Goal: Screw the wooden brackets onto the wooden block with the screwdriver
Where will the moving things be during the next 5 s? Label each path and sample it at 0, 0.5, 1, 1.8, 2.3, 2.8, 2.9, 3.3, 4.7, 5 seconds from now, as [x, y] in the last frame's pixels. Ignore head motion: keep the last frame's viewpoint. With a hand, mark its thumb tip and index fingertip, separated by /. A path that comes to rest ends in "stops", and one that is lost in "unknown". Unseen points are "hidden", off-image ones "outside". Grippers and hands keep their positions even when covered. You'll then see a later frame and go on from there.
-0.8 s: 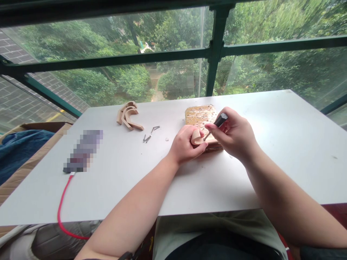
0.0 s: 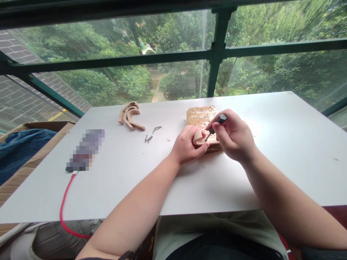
right hand: [215, 125]/[213, 126] [213, 126]/[215, 121] [218, 128]/[214, 121] [211, 127]/[218, 125] [218, 129]/[213, 120] [209, 129]/[213, 121] [209, 130]/[210, 114] [220, 123]/[210, 117] [216, 128]/[212, 123] [209, 129]/[220, 129]

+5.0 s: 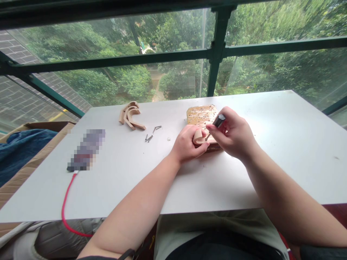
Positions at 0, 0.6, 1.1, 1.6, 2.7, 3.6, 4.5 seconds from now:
black-handled screwdriver: [216, 124] [218, 124] [217, 124] [224, 131] [214, 125] [212, 126] [211, 127]
left hand: [207, 143]/[203, 137] [206, 143]/[203, 136] [206, 144]/[203, 136] [206, 143]/[203, 136] [206, 144]/[203, 136] [210, 139]/[205, 132] [211, 139]/[204, 129]
right hand: [208, 128]/[220, 128] [210, 127]/[210, 120] [209, 128]/[216, 129] [210, 130]/[219, 111] [208, 130]/[214, 128] [212, 126]/[205, 122] [213, 128]/[208, 112]

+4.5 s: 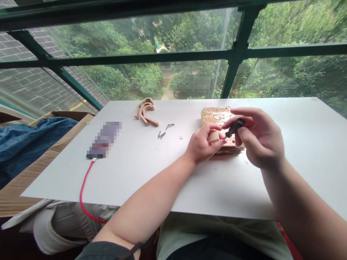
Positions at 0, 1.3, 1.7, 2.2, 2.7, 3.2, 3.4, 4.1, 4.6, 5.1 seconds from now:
left hand: [227, 141]/[221, 130] [218, 147]/[221, 133] [218, 146]/[217, 138] [218, 145]/[217, 137] stops
right hand: [234, 130]/[231, 113] [239, 133]/[228, 120] [237, 132]/[231, 122] [230, 129]/[232, 124] [235, 130]/[227, 120] [225, 132]/[236, 129] [228, 128]/[231, 123] [231, 133]/[228, 128] [225, 131]/[239, 130] [237, 134]/[231, 125]

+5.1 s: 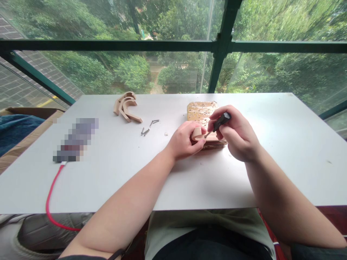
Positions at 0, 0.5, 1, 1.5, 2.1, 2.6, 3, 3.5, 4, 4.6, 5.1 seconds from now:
left hand: [203, 141]/[204, 133] [203, 141]/[204, 133] [202, 140]/[204, 134] [202, 141]/[203, 134] [207, 141]/[204, 132] [209, 142]/[206, 129] [210, 140]/[205, 131] [209, 141]/[207, 131] [209, 140]/[206, 131] [200, 141]/[203, 129] [202, 142]/[196, 132]
right hand: [219, 129]/[213, 120] [218, 128]/[212, 122] [216, 127]/[213, 124] [215, 127]/[214, 124] [212, 125]/[223, 125] [207, 127]/[205, 121] [213, 126]/[208, 124] [206, 127]/[225, 128] [210, 126]/[213, 115] [215, 128]/[213, 125] [210, 128]/[222, 127]

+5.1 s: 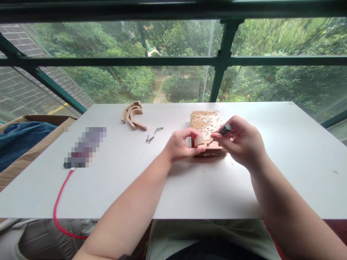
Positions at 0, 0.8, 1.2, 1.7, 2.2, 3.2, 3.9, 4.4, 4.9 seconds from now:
black-handled screwdriver: [220, 134] [228, 129] [269, 118] [262, 131] [255, 139] [253, 140] [255, 139] [259, 138] [259, 139]
left hand: [205, 150]/[199, 140] [205, 151]/[199, 144] [204, 150]/[200, 144] [205, 149]/[201, 144] [164, 135]/[163, 126] [152, 136]/[152, 135] [191, 125]/[183, 125] [216, 126]/[220, 120] [226, 140]/[224, 138]
right hand: [212, 137]/[224, 136] [225, 128]/[228, 125] [266, 117]/[269, 114] [260, 133]/[259, 127] [250, 139]/[246, 134] [244, 136]/[245, 130] [248, 136]/[248, 133] [253, 141]/[252, 136] [254, 141]/[252, 135]

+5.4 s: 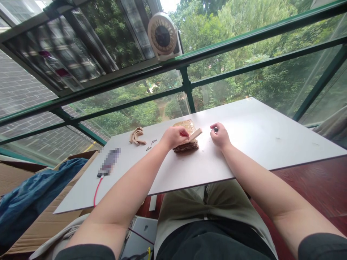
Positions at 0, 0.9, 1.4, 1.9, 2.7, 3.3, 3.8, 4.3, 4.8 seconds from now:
black-handled screwdriver: [215, 129] [219, 126] [196, 123] [189, 124] [185, 124] stops
small metal screw: hidden hidden hidden hidden [187, 137] [183, 141] stops
left hand: [187, 139]/[188, 138] [190, 139]/[189, 139] [188, 139]/[187, 135] [188, 139]/[187, 135] [186, 138]/[185, 132] [181, 146]/[177, 139] stops
right hand: [212, 132]/[211, 129] [216, 128]/[217, 124] [194, 125]/[196, 121] [189, 128]/[189, 124] [184, 126]/[182, 125] [185, 126]/[181, 125] [182, 126]/[179, 123] [177, 126]/[181, 123] [179, 125]/[180, 125]

